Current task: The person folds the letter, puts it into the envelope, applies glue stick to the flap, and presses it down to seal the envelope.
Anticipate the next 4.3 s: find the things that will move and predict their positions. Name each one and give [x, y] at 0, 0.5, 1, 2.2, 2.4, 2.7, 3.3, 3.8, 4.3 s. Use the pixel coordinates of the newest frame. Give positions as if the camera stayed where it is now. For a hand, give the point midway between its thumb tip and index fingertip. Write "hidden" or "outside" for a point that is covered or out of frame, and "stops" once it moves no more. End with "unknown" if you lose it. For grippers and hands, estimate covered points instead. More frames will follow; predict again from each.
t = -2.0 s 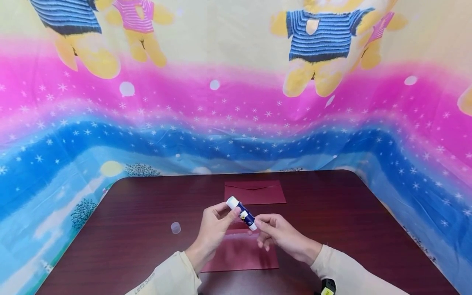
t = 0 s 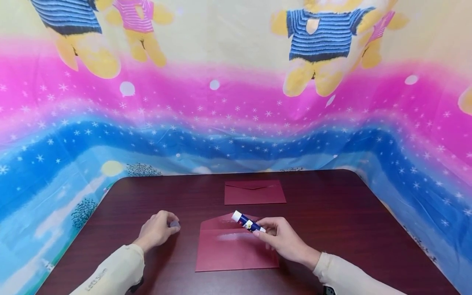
blue and white glue stick: [248, 223] [248, 222] [245, 224] [242, 232] [241, 233] stops
clear plastic glue cap: [175, 226] [190, 216] [208, 220] [220, 231] stops
left hand: [181, 226] [193, 215] [210, 219] [225, 233] [226, 234] stops
right hand: [256, 232] [255, 231] [253, 230] [248, 236] [248, 236] [247, 237] [244, 237] stops

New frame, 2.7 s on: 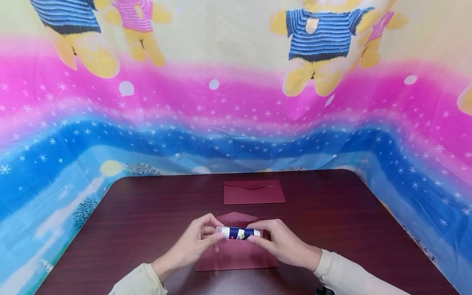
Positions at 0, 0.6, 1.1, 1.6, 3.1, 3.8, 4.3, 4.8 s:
blue and white glue stick: [240, 234] [239, 233] [239, 234] [238, 235] [246, 235] [267, 225] [285, 218] [300, 209]
clear plastic glue cap: [221, 233] [221, 231] [222, 233] [221, 233] [231, 232] [255, 217] [273, 207] [291, 198]
left hand: [226, 234] [226, 233] [228, 235] [228, 236] [233, 232] [236, 239] [239, 242] [240, 245]
right hand: [247, 237] [243, 236] [243, 239] [242, 239] [249, 240] [271, 231] [287, 222] [301, 213]

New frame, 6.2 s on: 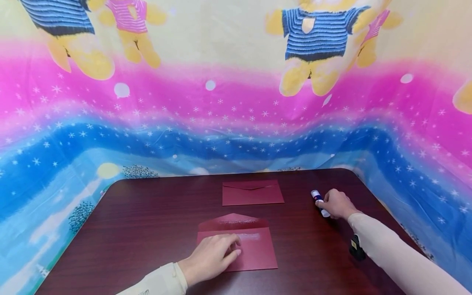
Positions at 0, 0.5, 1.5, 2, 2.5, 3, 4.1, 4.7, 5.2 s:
left hand: [242, 251] [243, 252] [240, 251] [234, 243] [225, 235] [217, 231] [218, 233] [222, 244] [234, 248]
right hand: [323, 209] [324, 209] [325, 201] [313, 197] [299, 206] [285, 216] [259, 233] [254, 241] [252, 245]

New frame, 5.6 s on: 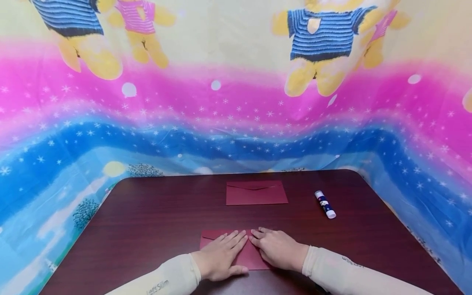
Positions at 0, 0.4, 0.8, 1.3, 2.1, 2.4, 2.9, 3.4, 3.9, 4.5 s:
left hand: [251, 256] [235, 255] [221, 254] stops
right hand: [256, 245] [256, 246] [255, 247] [236, 249] [233, 257] [239, 256] [251, 256] [258, 254] [264, 254] [263, 252]

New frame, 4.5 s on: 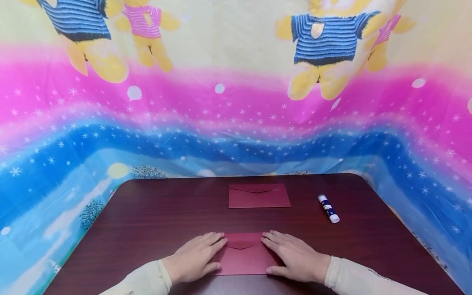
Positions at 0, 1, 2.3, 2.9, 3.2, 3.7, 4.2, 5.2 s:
dark red envelope: [241, 253] [240, 252] [211, 237] [197, 228] [192, 225] [193, 214] [193, 207] [195, 200]
left hand: [227, 255] [225, 278] [198, 255] [185, 247] [181, 245] [182, 233] [183, 225] [186, 217]
right hand: [265, 256] [264, 278] [232, 257] [216, 248] [211, 244] [210, 232] [210, 224] [213, 215]

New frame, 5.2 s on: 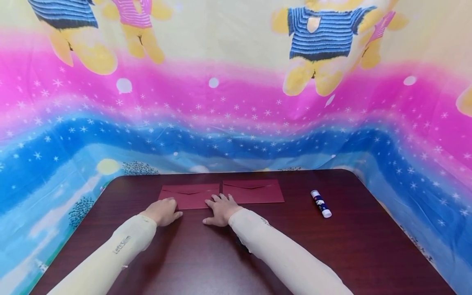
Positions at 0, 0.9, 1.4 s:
right hand: [206, 211] [214, 207] [220, 208]

